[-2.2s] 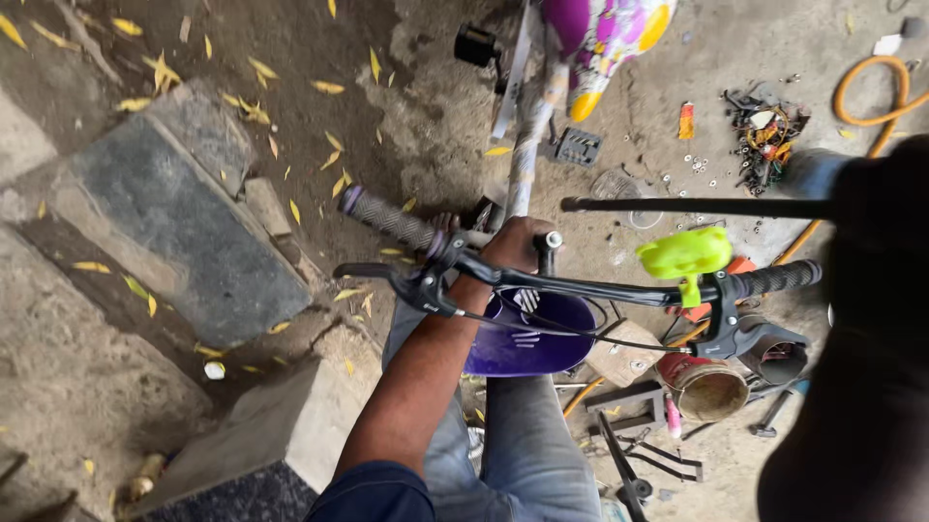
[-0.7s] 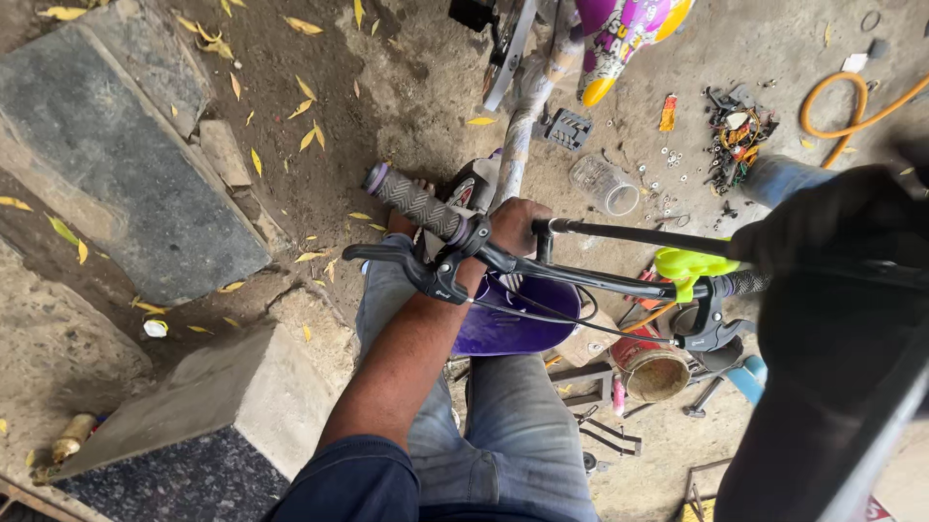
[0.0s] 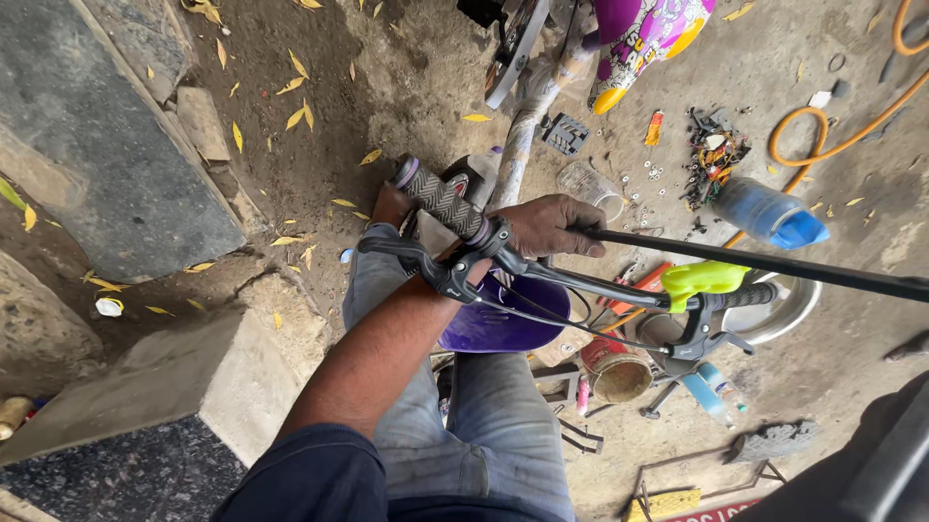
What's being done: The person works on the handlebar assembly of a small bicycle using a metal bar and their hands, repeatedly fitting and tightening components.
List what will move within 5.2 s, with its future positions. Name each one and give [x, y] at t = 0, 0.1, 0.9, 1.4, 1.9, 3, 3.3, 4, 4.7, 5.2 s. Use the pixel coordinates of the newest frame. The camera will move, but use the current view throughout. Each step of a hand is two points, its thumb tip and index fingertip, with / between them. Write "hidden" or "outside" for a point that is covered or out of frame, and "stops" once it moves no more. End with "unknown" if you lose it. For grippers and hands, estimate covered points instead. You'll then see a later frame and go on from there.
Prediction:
metal T-handle socket wrench: [813, 271] [814, 264] [874, 289] [925, 310] [890, 345] [817, 365] [836, 320] [808, 280] [751, 316] [740, 321]
small bicycle with black handlebar and purple basket: [544, 261] [539, 259] [538, 258] [547, 269] [547, 266] [543, 266] [543, 264] [547, 257] [534, 290] [534, 290]
left hand: [602, 256]/[586, 246] [594, 255]/[579, 246] [537, 232]/[544, 227] [551, 251]/[539, 243] [550, 249]/[540, 242] [550, 250]/[548, 244] [549, 251]/[547, 244] [547, 246]/[551, 234] [522, 358]/[508, 328] [707, 332]/[710, 313]

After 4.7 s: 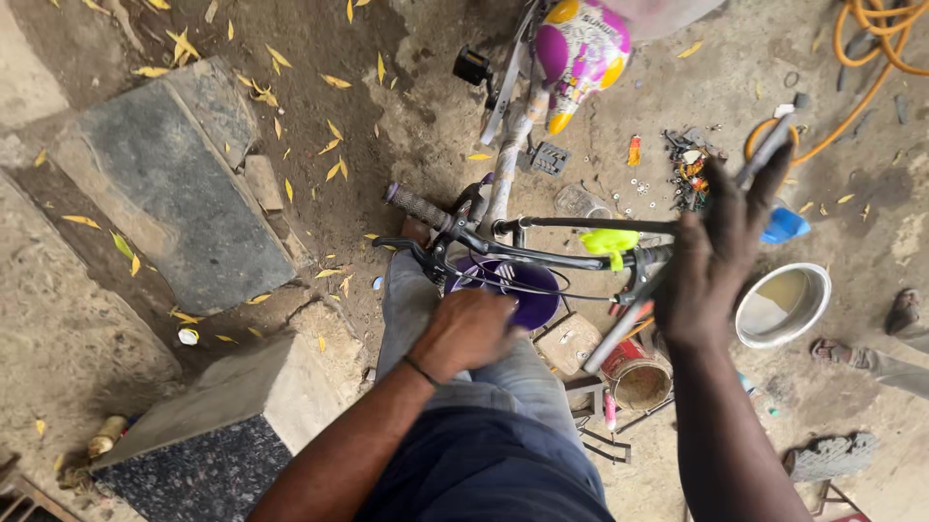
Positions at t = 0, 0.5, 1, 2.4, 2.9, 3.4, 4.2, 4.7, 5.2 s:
metal T-handle socket wrench: [668, 228] [663, 235] [624, 221] [625, 241] [620, 217] [623, 256] [628, 213] [627, 226] [626, 204]
left hand: [522, 324]/[508, 301] [651, 258]/[651, 243] [632, 252]/[627, 240] [561, 187]/[566, 180] [607, 132]/[602, 142] [690, 202]/[677, 191] [601, 324]/[596, 267] [587, 38]/[573, 43] [546, 36]/[523, 21]
right hand: [691, 219]/[713, 162] [671, 301]/[737, 250] [778, 323]/[798, 304] [601, 248]/[639, 235] [608, 281]/[637, 264] [584, 290]/[579, 278] [681, 134]/[664, 132] [694, 272]/[706, 302] [672, 267]/[694, 304]

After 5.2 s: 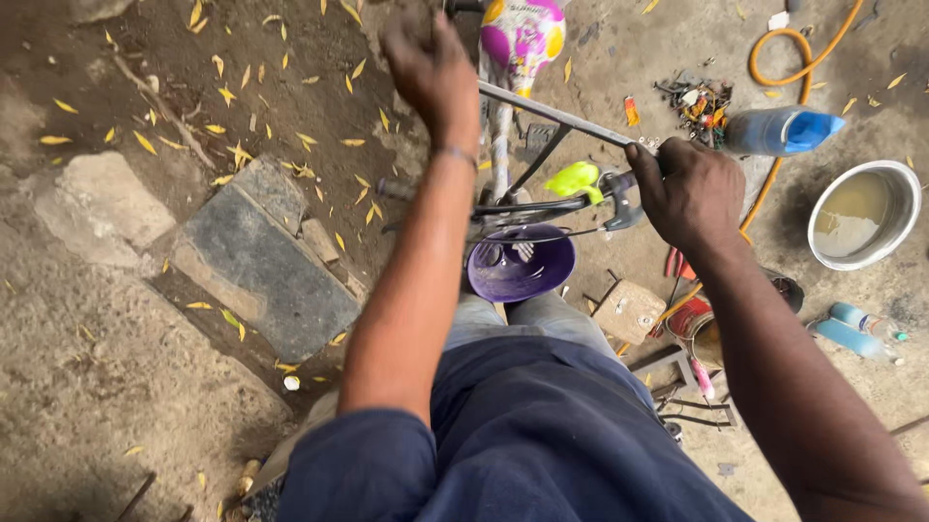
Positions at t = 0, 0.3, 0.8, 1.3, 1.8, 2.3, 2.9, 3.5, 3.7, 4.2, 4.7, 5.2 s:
metal T-handle socket wrench: [563, 122] [543, 143] [577, 132] [576, 139] [581, 145] [570, 141] [662, 133] [606, 144] [618, 153] [620, 170] [612, 169] [661, 192]
small bicycle with black handlebar and purple basket: [508, 206] [508, 206] [508, 206] [508, 206] [508, 206] [508, 206] [510, 188] [528, 170] [531, 168] [518, 188] [508, 208] [518, 219]
left hand: [436, 19]/[419, 17] [478, 80]/[485, 92] [550, 42]/[547, 52] [607, 53]/[595, 61] [521, 192]/[528, 174] [527, 198]/[527, 182] [439, 175]/[425, 185] [443, 168]/[432, 182] [440, 168]/[426, 180] [441, 156]/[428, 168] [431, 167]/[419, 180] [458, 207]/[447, 208]
right hand: [623, 157]/[662, 183] [585, 184]/[614, 182] [588, 177]/[593, 194] [571, 178]/[561, 206] [578, 196]/[594, 133] [578, 146]/[566, 128] [658, 148]/[674, 155] [621, 163]/[637, 173] [622, 160]/[636, 170] [619, 191]/[634, 204] [613, 176]/[629, 186] [667, 189]/[675, 205]

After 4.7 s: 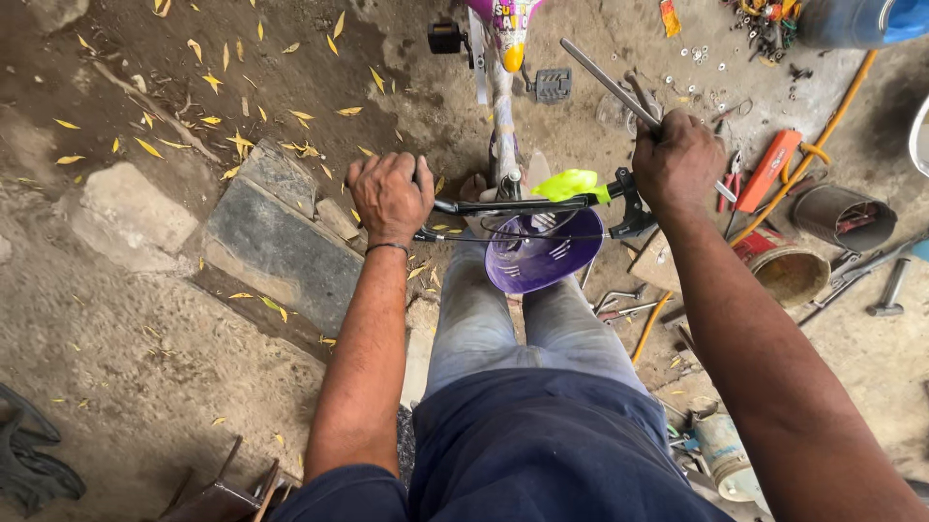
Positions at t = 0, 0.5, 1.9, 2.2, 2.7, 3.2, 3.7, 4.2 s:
metal T-handle socket wrench: [639, 110] [704, 130] [642, 283] [654, 284] [659, 292] [667, 285] [657, 293] [674, 287]
small bicycle with black handlebar and purple basket: [508, 197] [523, 204] [511, 199] [514, 196] [528, 190] [520, 180] stops
left hand: [417, 151]/[407, 166] [452, 201]/[441, 202] [469, 242]/[468, 239] [469, 236]/[470, 238] [465, 228]/[466, 237] [465, 226]/[468, 232] [463, 221]/[466, 228] [482, 250]/[472, 244]
right hand: [641, 119]/[662, 129] [713, 126]/[723, 145] [654, 282]/[643, 296] [667, 289]/[658, 302] [659, 301]/[652, 313] [670, 296]/[669, 308] [656, 301]/[653, 314] [674, 291]/[667, 304]

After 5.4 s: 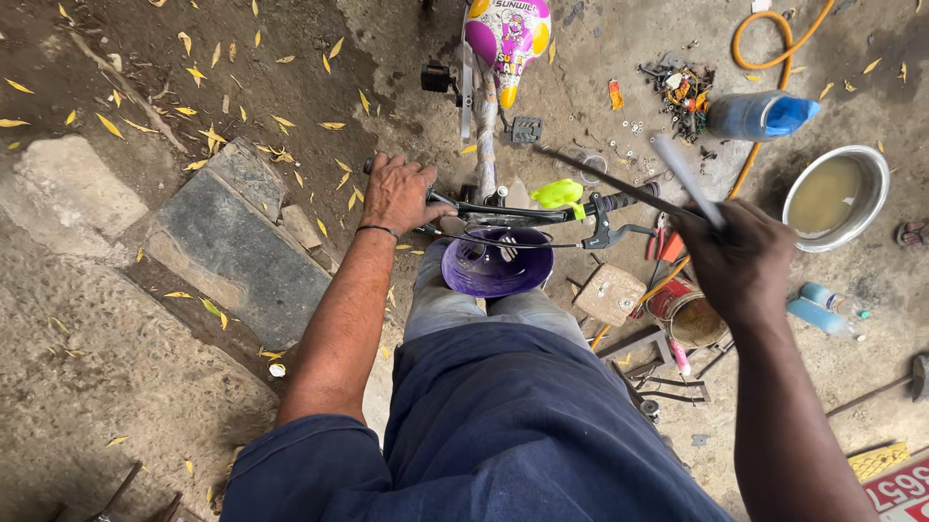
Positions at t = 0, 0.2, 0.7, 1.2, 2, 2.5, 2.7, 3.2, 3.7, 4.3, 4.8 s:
metal T-handle socket wrench: [675, 209] [601, 170] [563, 166] [509, 145] [529, 133] [561, 123] [549, 96] [540, 121] [539, 126] [533, 123] [537, 105]
small bicycle with black handlebar and purple basket: [496, 207] [494, 204] [497, 204] [494, 151] stops
left hand: [456, 216]/[427, 179] [458, 216]/[428, 181] [453, 216]/[428, 179] [402, 137]/[412, 119] [416, 97]/[426, 102] [512, 45]/[525, 40] [492, 179]/[503, 153] [498, 177]/[499, 163] [485, 147]/[487, 138] [530, 163]/[513, 137] [527, 144]/[516, 120]
right hand: [679, 218]/[694, 217] [607, 188]/[628, 185] [561, 174]/[585, 166] [514, 153]/[533, 132] [574, 150]/[559, 138] [571, 148]/[586, 100] [573, 153]/[578, 116] [559, 130]/[552, 105] [539, 132]/[550, 118] [521, 142]/[528, 120] [533, 131]/[574, 78]

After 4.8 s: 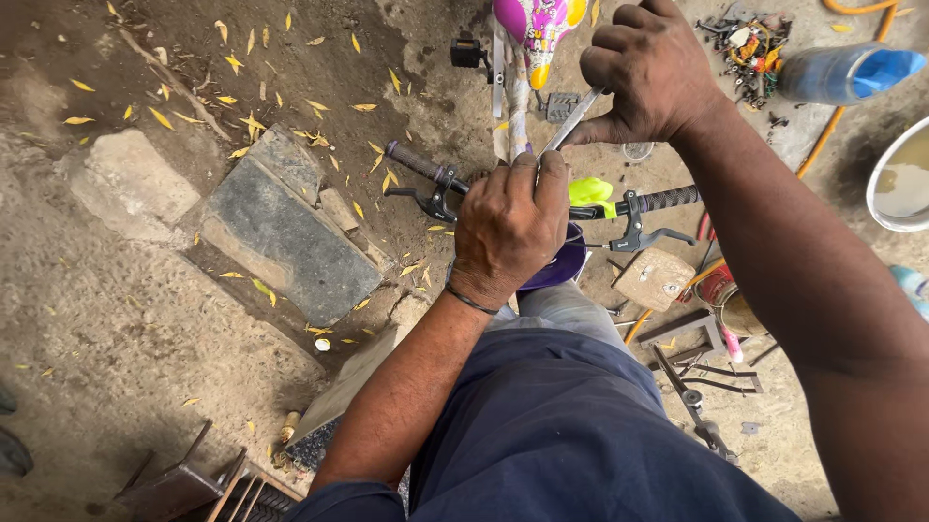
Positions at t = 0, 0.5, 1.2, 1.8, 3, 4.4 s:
metal T-handle socket wrench: [572, 122] [580, 106] [748, 140] [724, 118] [739, 141] [592, 163]
small bicycle with black handlebar and purple basket: [520, 160] [520, 160] [528, 206] [536, 199] [526, 207] [526, 218]
left hand: [558, 173]/[546, 147] [558, 5]/[518, 14] [429, 156]/[408, 166] [421, 157]/[409, 177] [418, 143]/[409, 161] [538, 184]/[540, 142]
right hand: [568, 145]/[617, 85] [589, 140]/[635, 154] [707, 163]/[702, 177] [709, 127]/[707, 146] [717, 142]/[720, 161] [593, 189]/[616, 185]

